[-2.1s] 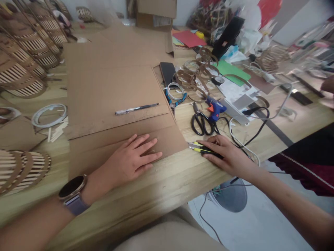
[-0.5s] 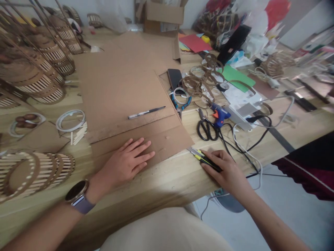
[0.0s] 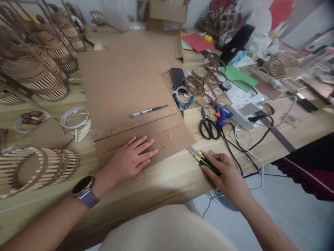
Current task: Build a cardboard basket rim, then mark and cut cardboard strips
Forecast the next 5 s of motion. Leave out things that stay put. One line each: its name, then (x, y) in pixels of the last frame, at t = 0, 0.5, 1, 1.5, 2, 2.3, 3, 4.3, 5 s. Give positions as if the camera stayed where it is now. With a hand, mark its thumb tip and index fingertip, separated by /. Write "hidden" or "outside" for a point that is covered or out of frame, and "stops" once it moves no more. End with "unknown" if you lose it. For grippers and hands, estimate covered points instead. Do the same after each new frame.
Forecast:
yellow and black utility knife: (206, 162) (200, 161) (201, 158) (201, 160) (196, 160) (193, 164) (185, 168) (173, 178) (164, 183)
left hand: (149, 159)/(156, 152) (148, 159)/(157, 152) (153, 158)/(160, 150) (133, 159)/(140, 148) (133, 159)/(140, 149) (133, 158)/(141, 149) (133, 159)/(140, 148) (133, 151)/(142, 147) (134, 151)/(142, 147)
right hand: (202, 163)/(200, 151) (198, 164)/(194, 153) (197, 160)/(193, 149) (198, 162)/(195, 151) (194, 165)/(191, 153) (191, 167)/(187, 155) (185, 172)/(181, 159) (172, 180)/(167, 166) (164, 186)/(158, 171)

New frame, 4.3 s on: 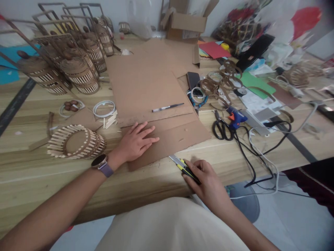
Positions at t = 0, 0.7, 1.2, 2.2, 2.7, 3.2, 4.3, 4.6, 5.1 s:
yellow and black utility knife: (186, 170) (177, 174) (167, 172) (155, 175) (155, 175) (153, 172) (157, 171) (160, 177) (171, 173)
left hand: (151, 142)/(158, 140) (151, 142)/(158, 140) (151, 142)/(159, 137) (152, 142)/(160, 136) (151, 143)/(159, 137) (151, 143)/(159, 138) (150, 144)/(159, 139) (150, 143)/(159, 138) (139, 165)/(137, 146)
right hand: (185, 172)/(180, 159) (177, 176)/(171, 163) (169, 177)/(163, 164) (161, 180)/(152, 168) (160, 180)/(152, 168) (161, 176)/(152, 167) (163, 178)/(155, 170) (168, 181)/(159, 172) (200, 140)/(199, 127)

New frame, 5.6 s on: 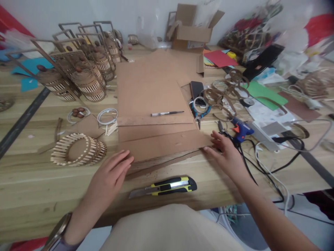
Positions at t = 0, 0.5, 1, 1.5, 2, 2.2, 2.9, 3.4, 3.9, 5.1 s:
yellow and black utility knife: (166, 187) (166, 187) (166, 187) (166, 187) (170, 182) (173, 180) (163, 178) (189, 154) (170, 153) (174, 149)
long narrow cardboard strip: (164, 163) (165, 164) (174, 147) (161, 129) (171, 95) (175, 105) (147, 121) (144, 122) (153, 125) (157, 130)
left hand: (128, 166)/(134, 158) (126, 160)/(130, 154) (139, 174)/(141, 165) (154, 191)/(152, 184) (153, 180)/(155, 173) (158, 174)/(161, 168) (155, 147)/(156, 147) (150, 145)/(152, 145) (159, 154)/(159, 147) (158, 154)/(162, 152)
right hand: (206, 146)/(210, 133) (201, 158)/(199, 159) (208, 154)/(207, 155) (191, 148)/(189, 146) (186, 141)/(187, 137) (174, 144)/(177, 142) (169, 188)/(164, 174) (188, 159)/(184, 150) (167, 159)/(168, 150) (174, 155)/(174, 145)

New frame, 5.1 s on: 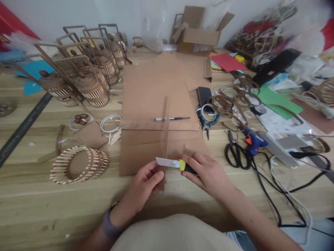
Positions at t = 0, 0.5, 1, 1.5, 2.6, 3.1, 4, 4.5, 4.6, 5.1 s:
yellow and black utility knife: (183, 165) (178, 169) (184, 165) (186, 165) (184, 164) (178, 168) (196, 156) (192, 159) (204, 152) (218, 160)
long narrow cardboard strip: (164, 143) (164, 142) (167, 142) (167, 141) (165, 142) (165, 146) (168, 145) (169, 149) (169, 151) (166, 147)
left hand: (166, 170)/(168, 166) (167, 169)/(167, 166) (166, 169)/(168, 167) (166, 169)/(168, 168) (165, 169)/(166, 173) (166, 169)/(168, 169) (168, 174)/(164, 182) (168, 177)/(164, 183) (168, 178)/(164, 185) (169, 172)/(164, 178)
right hand: (183, 172)/(181, 158) (177, 176)/(176, 161) (183, 172)/(182, 157) (184, 172)/(182, 156) (181, 171)/(181, 156) (178, 176)/(176, 160) (195, 160)/(191, 150) (190, 164)/(187, 153) (201, 156)/(198, 148) (175, 163)/(173, 157)

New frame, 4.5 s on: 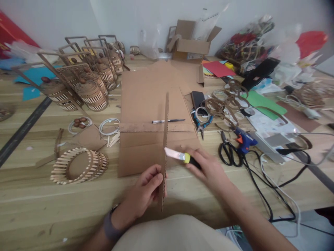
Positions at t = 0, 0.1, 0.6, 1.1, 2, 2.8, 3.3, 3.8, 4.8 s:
yellow and black utility knife: (187, 158) (198, 151) (212, 158) stops
long narrow cardboard strip: (165, 149) (166, 150) (163, 147) (180, 150) (180, 143) (165, 149) (168, 148) stops
left hand: (165, 173)/(162, 181) (165, 174)/(162, 183) (166, 170)/(162, 177) (173, 176)/(172, 182) (173, 175)/(171, 186) (166, 172)/(164, 176) (168, 174)/(166, 180) (166, 174)/(165, 180) (166, 173)/(164, 183)
right hand: (186, 163)/(183, 153) (196, 155)/(194, 148) (172, 161)/(170, 157) (184, 139)/(176, 147) (176, 146)/(171, 147) (243, 150)/(247, 148) (241, 150)/(242, 149) (244, 142)/(243, 142) (218, 111)/(221, 107)

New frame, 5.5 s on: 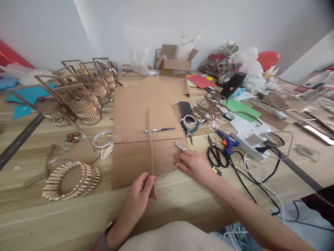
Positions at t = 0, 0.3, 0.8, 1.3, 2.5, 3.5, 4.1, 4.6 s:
yellow and black utility knife: (201, 160) (201, 160) (201, 160) (201, 160) (201, 160) (170, 184) (179, 175) (174, 182)
long narrow cardboard strip: (151, 153) (151, 152) (149, 150) (155, 148) (140, 143) (155, 148) (157, 148) (158, 148)
left hand: (155, 174)/(156, 183) (154, 174)/(156, 182) (146, 171)/(149, 184) (153, 173)/(157, 186) (154, 178)/(155, 175) (155, 181)/(154, 168) (156, 180)/(155, 170) (158, 182)/(156, 171)
right hand: (177, 163)/(178, 162) (170, 163)/(168, 164) (150, 171)/(150, 172) (148, 165)/(158, 170) (174, 165)/(171, 166) (167, 191)/(166, 179) (176, 182)/(175, 172) (172, 188)/(170, 177)

